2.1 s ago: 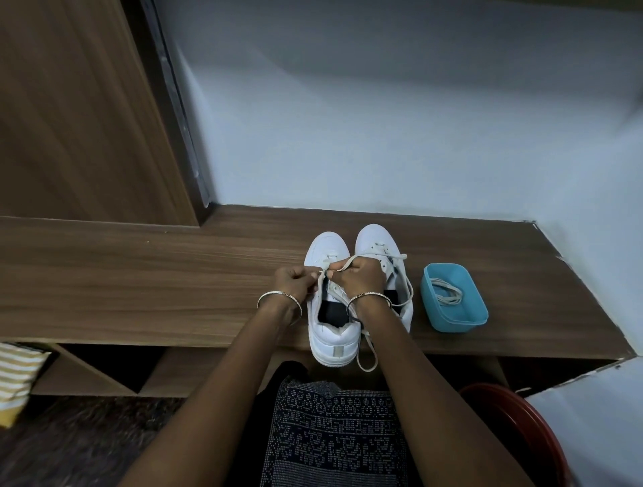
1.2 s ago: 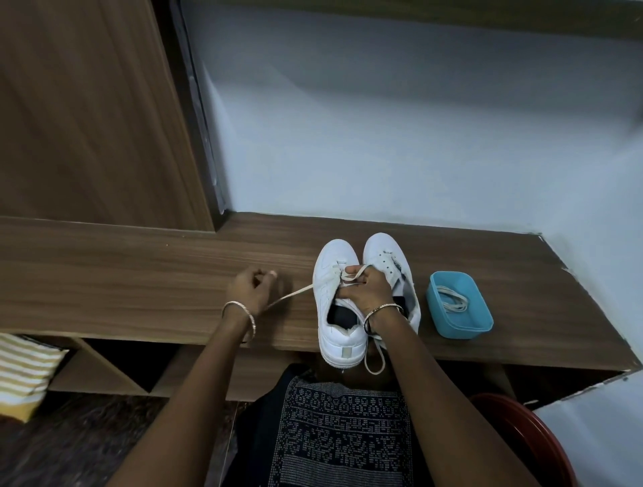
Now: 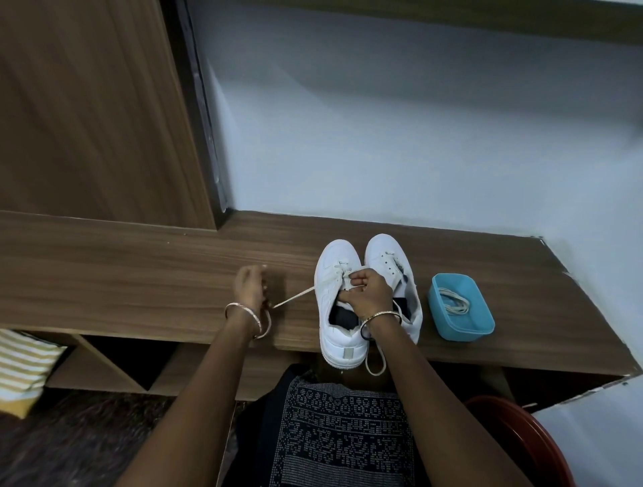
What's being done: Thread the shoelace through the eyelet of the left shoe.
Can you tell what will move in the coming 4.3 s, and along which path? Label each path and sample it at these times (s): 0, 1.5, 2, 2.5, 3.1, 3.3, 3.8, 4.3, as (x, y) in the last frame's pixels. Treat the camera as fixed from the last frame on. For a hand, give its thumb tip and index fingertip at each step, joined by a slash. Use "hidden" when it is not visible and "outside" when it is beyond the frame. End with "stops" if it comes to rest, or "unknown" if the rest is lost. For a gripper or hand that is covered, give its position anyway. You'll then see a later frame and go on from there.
white shoelace: (325, 282) (339, 276) (342, 277) (333, 282) (344, 278) (345, 278) (351, 280) (342, 282)
left hand: (263, 269)/(262, 275) (329, 276)/(331, 270) (330, 271)/(325, 277) (319, 270)/(317, 279) (347, 301)/(354, 299) (347, 309)/(356, 299) (346, 307)/(357, 299) (344, 293)/(338, 286)
right hand: (334, 293)/(349, 280) (331, 301)/(354, 271) (358, 289)/(358, 284) (359, 293)/(359, 286) (379, 301)/(377, 296) (377, 295)/(374, 294) (378, 283)/(375, 295) (371, 294)/(373, 294)

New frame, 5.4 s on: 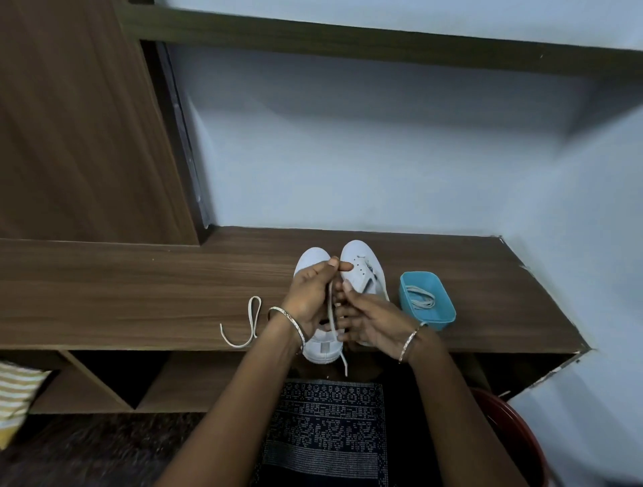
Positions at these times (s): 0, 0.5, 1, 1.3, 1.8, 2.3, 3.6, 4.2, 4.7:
white shoelace: (330, 296) (323, 284) (317, 277) (319, 278) (315, 280) (316, 280) (308, 286) (299, 285) (296, 296)
left hand: (336, 260)/(351, 269) (302, 254)/(316, 260) (303, 276)/(308, 279) (320, 289)/(311, 284) (307, 292)/(313, 293) (303, 287)/(311, 287) (297, 292)/(298, 285) (272, 275)/(279, 281) (283, 295)/(278, 296)
right hand: (340, 287)/(327, 305) (379, 281)/(363, 288) (338, 255)/(332, 252) (323, 274)/(321, 274) (320, 282)/(321, 283) (314, 284)/(318, 281) (317, 302)/(311, 292) (318, 302)/(310, 293) (323, 302)/(317, 295)

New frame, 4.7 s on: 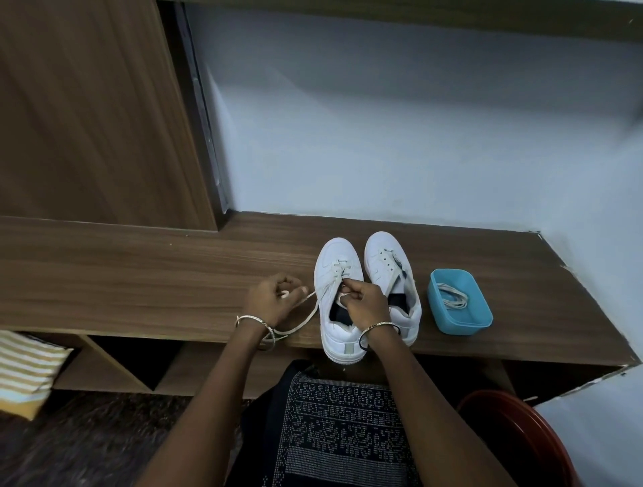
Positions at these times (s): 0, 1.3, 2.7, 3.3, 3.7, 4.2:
white shoelace: (320, 291) (327, 291) (325, 272) (330, 267) (334, 283) (335, 278)
left hand: (305, 290)/(300, 290) (321, 283)/(323, 299) (315, 251)/(319, 241) (278, 276)/(280, 269) (365, 227)/(370, 248) (340, 261)/(339, 266)
right hand: (347, 298)/(341, 290) (346, 296)/(348, 291) (337, 262)/(327, 277) (429, 243)/(416, 237) (345, 271)/(350, 273) (365, 283)/(362, 277)

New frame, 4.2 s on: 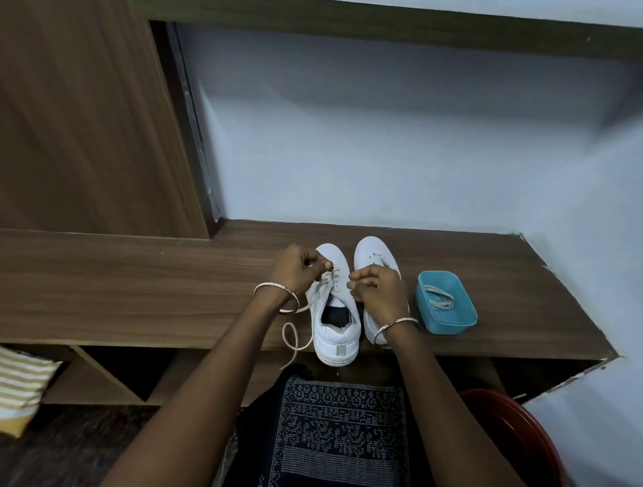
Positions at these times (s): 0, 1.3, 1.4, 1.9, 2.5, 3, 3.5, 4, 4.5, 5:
white shoelace: (325, 282) (344, 284) (345, 284) (341, 282) (333, 278) (341, 284) (332, 280) (336, 281) (344, 286) (332, 281)
left hand: (330, 265)/(329, 270) (338, 280)/(336, 278) (338, 279)/(334, 277) (338, 287)/(339, 285) (341, 300)/(307, 271) (339, 302)/(296, 283) (339, 303)/(305, 285) (340, 295)/(308, 288) (338, 291)/(311, 287) (322, 280)/(316, 291)
right hand: (354, 286)/(351, 280) (356, 285)/(352, 288) (357, 286)/(352, 289) (351, 277)/(344, 282) (368, 273)/(365, 272) (413, 281)/(407, 279) (353, 282)/(351, 277) (366, 279)/(361, 285) (400, 285)/(402, 291) (348, 279)/(349, 286)

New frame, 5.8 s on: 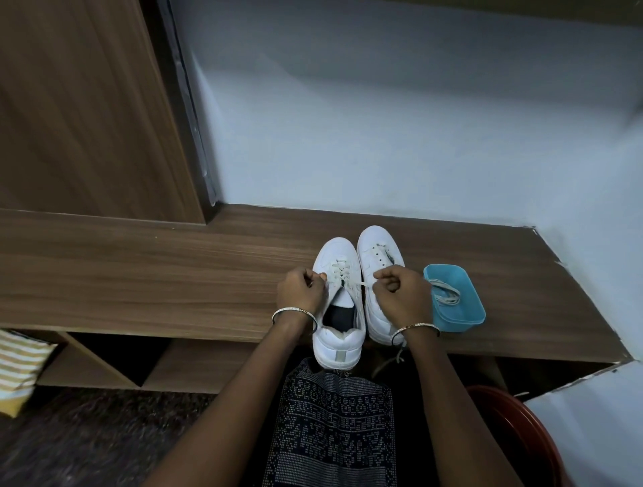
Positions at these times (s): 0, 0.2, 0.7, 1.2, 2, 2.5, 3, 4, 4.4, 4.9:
white shoelace: (342, 277) (340, 278) (338, 278) (338, 279) (362, 270) (398, 286) (374, 279) (346, 281) (343, 288) (338, 287)
left hand: (325, 273)/(322, 285) (331, 280)/(328, 288) (314, 286)/(317, 287) (328, 283)/(332, 277) (323, 272)/(318, 281) (394, 258)/(394, 291) (363, 254)/(355, 251) (337, 293)/(331, 286) stops
right hand: (379, 285)/(374, 279) (353, 284)/(351, 279) (360, 284)/(361, 289) (367, 283)/(364, 282) (464, 273)/(460, 261) (395, 280)/(385, 269) (407, 297)/(401, 288) (353, 285)/(359, 285) (352, 295)/(348, 293) (347, 285)/(345, 290)

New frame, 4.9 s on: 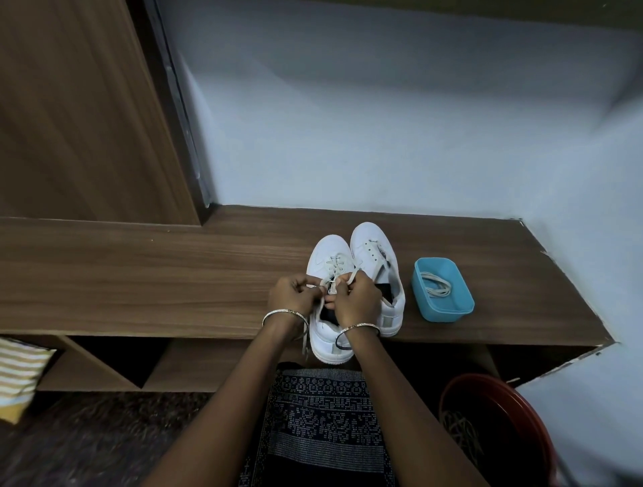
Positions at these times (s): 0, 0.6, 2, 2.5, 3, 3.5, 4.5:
white shoelace: (333, 282) (334, 279) (327, 279) (320, 282) (304, 288) (318, 286) (320, 287)
left hand: (327, 290)/(323, 285) (321, 282)/(323, 283) (319, 281)/(318, 277) (292, 280)/(299, 284) (230, 279)/(228, 289) (319, 289)/(315, 284) (313, 284)/(312, 297)
right hand: (340, 280)/(339, 285) (334, 287)/(333, 293) (331, 294)/(330, 291) (345, 300)/(349, 293) (350, 293)/(351, 294) (349, 292)/(349, 288) (353, 293)/(352, 288)

